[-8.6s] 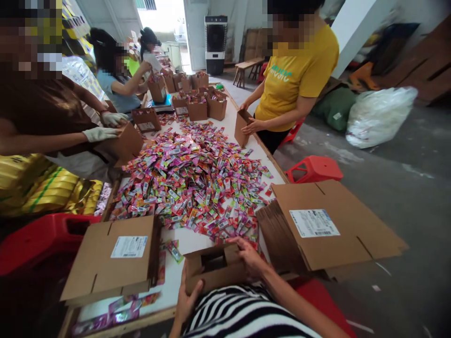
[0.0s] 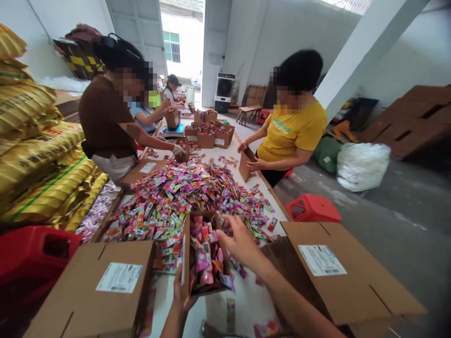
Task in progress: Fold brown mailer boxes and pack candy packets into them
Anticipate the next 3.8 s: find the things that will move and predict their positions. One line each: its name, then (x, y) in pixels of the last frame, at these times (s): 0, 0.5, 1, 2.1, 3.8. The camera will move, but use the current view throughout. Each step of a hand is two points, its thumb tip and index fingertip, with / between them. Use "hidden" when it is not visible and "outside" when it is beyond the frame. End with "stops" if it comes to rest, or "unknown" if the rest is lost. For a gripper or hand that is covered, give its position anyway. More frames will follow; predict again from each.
brown cardboard mailer box: (206, 253) (242, 229) (267, 228) (267, 232) (267, 232)
brown mailer box with white label: (345, 268) (345, 268) (345, 268) (337, 268) (217, 310)
left hand: (187, 265)/(195, 264) (200, 244)/(209, 245) (200, 262)/(206, 264) (325, 276)/(308, 275) (204, 328)/(204, 312)
right hand: (214, 239)/(216, 227) (246, 239)/(242, 236) (262, 229)/(251, 232) (361, 255)/(363, 257) (237, 291)/(232, 281)

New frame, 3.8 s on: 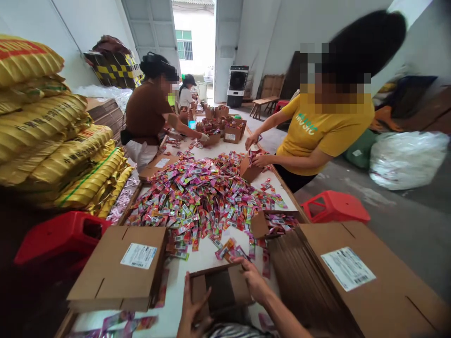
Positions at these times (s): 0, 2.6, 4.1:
brown mailer box with white label: (218, 289) (193, 280) (196, 261)
left hand: (207, 302)/(208, 290) (186, 297)/(183, 294) (189, 276)/(188, 276)
right hand: (239, 276)/(235, 267) (234, 208)/(238, 199) (218, 227)/(214, 234)

